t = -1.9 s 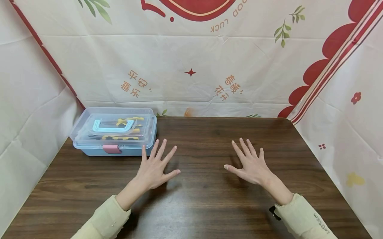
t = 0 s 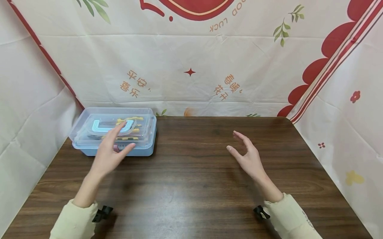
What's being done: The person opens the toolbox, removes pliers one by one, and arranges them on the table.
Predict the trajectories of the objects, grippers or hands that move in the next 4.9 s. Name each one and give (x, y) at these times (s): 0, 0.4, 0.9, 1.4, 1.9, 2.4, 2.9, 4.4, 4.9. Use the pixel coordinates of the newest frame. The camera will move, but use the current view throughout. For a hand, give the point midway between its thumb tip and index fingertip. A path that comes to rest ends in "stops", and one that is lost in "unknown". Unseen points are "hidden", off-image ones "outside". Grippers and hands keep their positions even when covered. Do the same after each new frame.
blue toolbox with clear lid: (115, 133) (115, 133) (115, 133) (115, 133) (115, 133) (115, 133) (114, 133) (143, 134) (153, 134)
left hand: (136, 133) (98, 131) (71, 132) (72, 133) (77, 130) (79, 128) (81, 128) (113, 132) (123, 132)
right hand: (237, 139) (226, 139) (211, 139) (195, 138) (179, 133) (157, 128) (153, 131) (184, 133) (195, 133)

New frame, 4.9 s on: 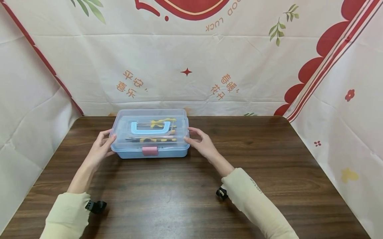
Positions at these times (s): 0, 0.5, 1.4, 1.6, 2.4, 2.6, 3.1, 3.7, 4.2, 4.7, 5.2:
blue toolbox with clear lid: (150, 135) (162, 135) (184, 138) (187, 138) (191, 145) (192, 146) (190, 150) (188, 156) (187, 160) stops
left hand: (120, 132) (132, 133) (155, 136) (158, 138) (161, 145) (160, 147) (158, 153) (155, 159) (152, 164) (151, 160) (151, 145)
right hand: (192, 133) (204, 134) (227, 138) (231, 139) (237, 147) (237, 148) (237, 154) (236, 161) (236, 166) (237, 162) (231, 156)

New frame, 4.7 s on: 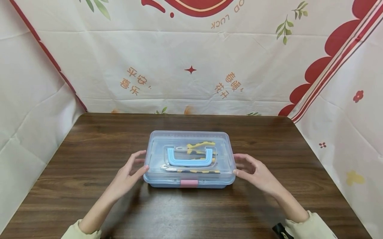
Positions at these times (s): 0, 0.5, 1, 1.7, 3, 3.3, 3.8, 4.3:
left hand: (153, 158) (154, 143) (158, 145) stops
right hand: (240, 162) (234, 155) (201, 190) (192, 199) (198, 185) (198, 185) (199, 186) (196, 188)

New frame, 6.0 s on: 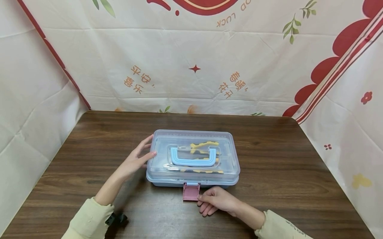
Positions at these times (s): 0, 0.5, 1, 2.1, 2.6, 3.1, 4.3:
right hand: (204, 202) (204, 197) (205, 198) (237, 177) (238, 166) (237, 166) (240, 156)

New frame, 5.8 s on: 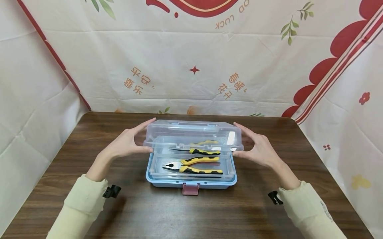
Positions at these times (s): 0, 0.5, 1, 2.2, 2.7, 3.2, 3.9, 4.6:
blue toolbox with clear lid: (192, 156) (192, 153) (193, 151) (192, 146) stops
left hand: (160, 135) (161, 126) (160, 118) (161, 118) (163, 119) (163, 121) (164, 122) (165, 124)
right hand: (239, 139) (240, 129) (240, 118) (238, 118) (236, 120) (233, 121) (232, 123) (231, 125)

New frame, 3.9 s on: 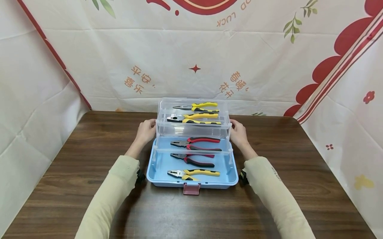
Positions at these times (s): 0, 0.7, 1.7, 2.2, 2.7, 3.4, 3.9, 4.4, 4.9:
left hand: (165, 121) (165, 123) (164, 126) (158, 130) (160, 149) (161, 156) stops
right hand: (233, 122) (232, 124) (233, 125) (243, 125) (258, 118) (256, 108) (242, 92) (220, 89) (205, 93)

